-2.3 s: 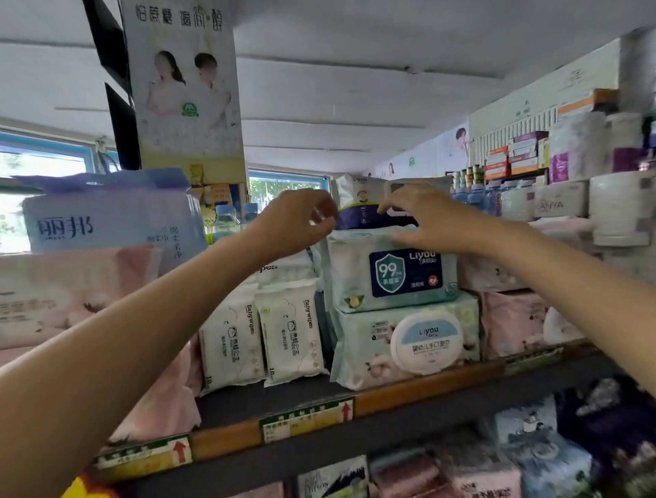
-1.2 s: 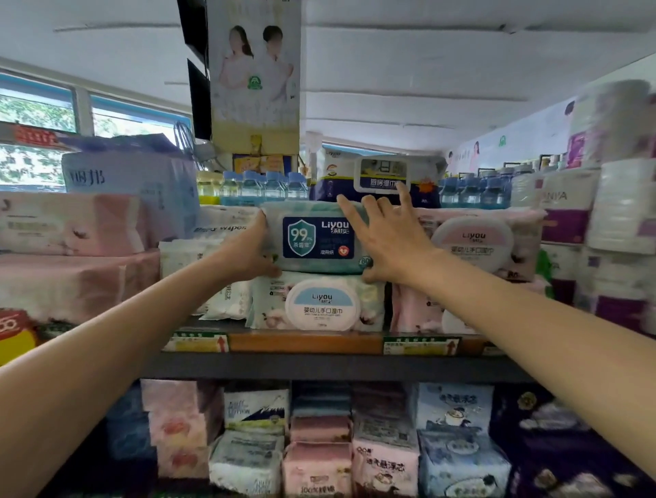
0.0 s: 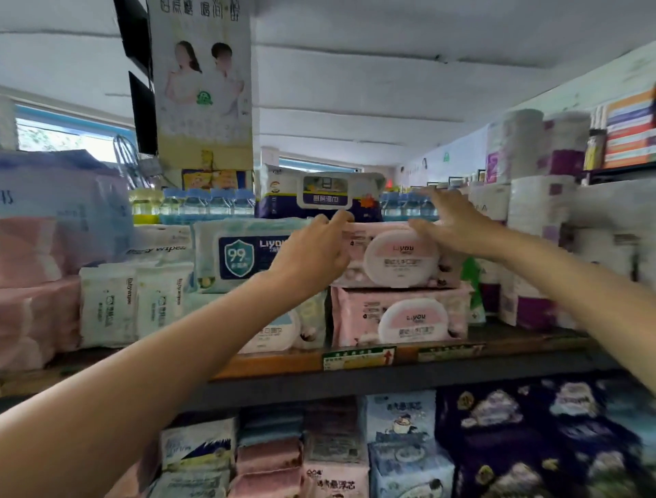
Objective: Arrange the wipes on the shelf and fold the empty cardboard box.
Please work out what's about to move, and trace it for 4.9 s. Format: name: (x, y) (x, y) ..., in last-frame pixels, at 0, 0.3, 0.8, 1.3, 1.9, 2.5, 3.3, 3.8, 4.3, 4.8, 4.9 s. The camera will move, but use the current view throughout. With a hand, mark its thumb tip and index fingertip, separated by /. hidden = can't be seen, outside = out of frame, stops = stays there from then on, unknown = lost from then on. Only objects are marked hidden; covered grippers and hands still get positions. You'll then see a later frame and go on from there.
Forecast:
teal Liyou 99% wipes pack: (249, 257) (249, 257) (249, 257) (249, 257) (249, 257) (249, 257) (249, 257) (261, 256) (267, 258) (243, 256) (243, 256)
navy and white kitchen wipes pack: (322, 195) (322, 195) (322, 195) (322, 195) (325, 201) (320, 206) (307, 197) stops
left hand: (347, 245)/(350, 213) (367, 292)/(343, 209) (369, 293)/(360, 214) (372, 292)/(404, 223) (288, 198)/(298, 154) (274, 213)/(291, 162) (261, 199)/(268, 166) (259, 215)/(265, 218) (250, 241)/(258, 218) (348, 228)/(360, 211) (374, 227)/(385, 208)
right hand: (405, 222)/(413, 187) (411, 252)/(406, 224) (428, 237)/(419, 229) (420, 267)/(415, 211) (360, 189)/(346, 161) (360, 207)/(349, 182) (346, 194)/(339, 158) (291, 219)/(289, 220) (300, 271)/(320, 235) (372, 225)/(369, 195) (409, 217)/(405, 191)

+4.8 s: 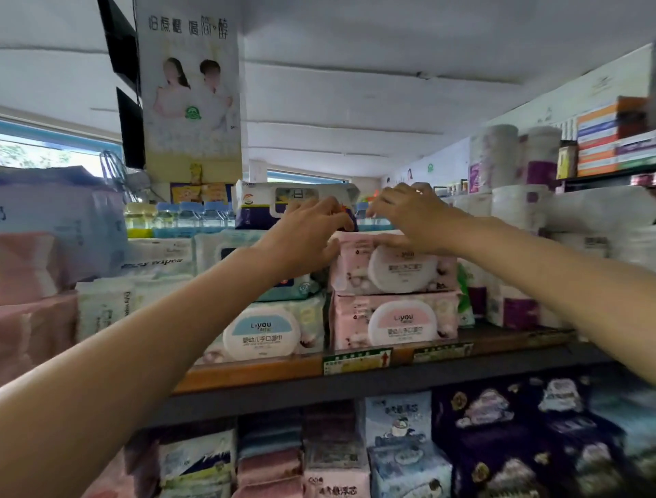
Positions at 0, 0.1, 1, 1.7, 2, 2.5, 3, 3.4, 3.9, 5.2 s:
pink Liyou wipes pack: (398, 264) (396, 264) (393, 264) (393, 264) (393, 264) (393, 264) (393, 264) (393, 264) (394, 258) (383, 262)
bright green pack: (464, 298) (464, 298) (467, 273) (466, 273) (467, 268) (478, 263) (480, 262) (509, 265) (552, 269) (552, 269)
left hand: (345, 236)/(355, 220) (369, 235)/(378, 218) (468, 304)/(458, 301) (453, 310)/(441, 299) (447, 311)/(436, 298) (441, 310)/(431, 289) (443, 307)/(433, 285) (463, 290)/(448, 276) (390, 291)/(406, 240) (349, 242)/(324, 225)
right hand: (367, 234)/(363, 205) (401, 225)/(396, 201) (462, 292)/(441, 254) (453, 278)/(433, 249) (451, 272)/(441, 243) (457, 296)/(433, 269) (465, 303)/(436, 282) (463, 290)/(443, 281) (447, 251)/(452, 252) (397, 286)/(382, 225)

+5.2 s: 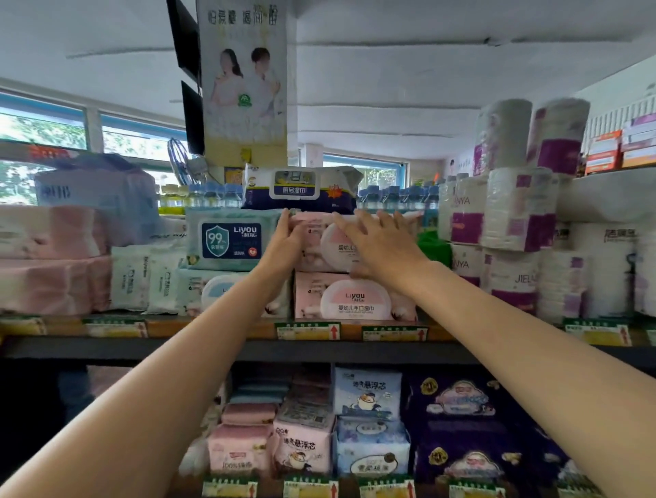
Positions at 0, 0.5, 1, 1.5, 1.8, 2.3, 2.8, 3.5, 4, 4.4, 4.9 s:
teal Liyou 99% wipes pack: (231, 239) (231, 239) (231, 239) (231, 239) (231, 239) (236, 239) (254, 240) (270, 239) stops
pink Liyou wipes pack: (348, 242) (357, 241) (352, 242) (356, 243) (348, 242) (383, 241) stops
small white baby wipes pack: (164, 279) (164, 279) (164, 279) (164, 279) (164, 279) (164, 279) (164, 279) (164, 279) (159, 282) (169, 280) (121, 279)
small white baby wipes pack: (129, 277) (129, 277) (129, 277) (129, 277) (129, 277) (129, 277) (129, 277) (129, 277) (135, 281) (138, 280) (93, 276)
left hand: (302, 221)/(288, 205) (305, 215)/(304, 206) (284, 212)/(293, 188) (307, 202)/(309, 202) (287, 235)/(290, 207) (180, 259)/(188, 215) (186, 251)/(192, 245) (140, 249)/(141, 232) (138, 274)/(151, 238) (129, 275)/(144, 250) (100, 262)/(111, 256)
right hand: (346, 265)/(334, 206) (354, 253)/(333, 201) (346, 251)/(330, 202) (369, 220)/(382, 236) (343, 222)/(339, 199) (264, 253)/(248, 210) (261, 251)/(247, 202) (146, 249)/(142, 208) (166, 286)/(148, 246) (169, 263)/(176, 243) (127, 255)/(132, 244)

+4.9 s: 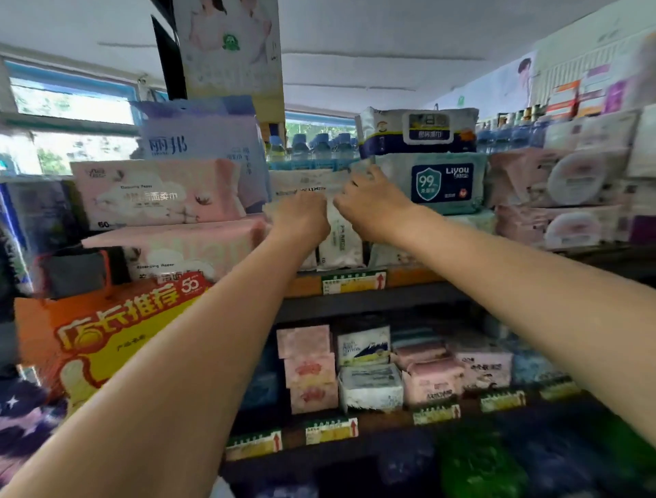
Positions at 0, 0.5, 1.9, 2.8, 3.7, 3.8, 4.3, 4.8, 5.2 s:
left hand: (312, 219)/(309, 213) outside unknown
right hand: (357, 208)/(344, 198) outside unknown

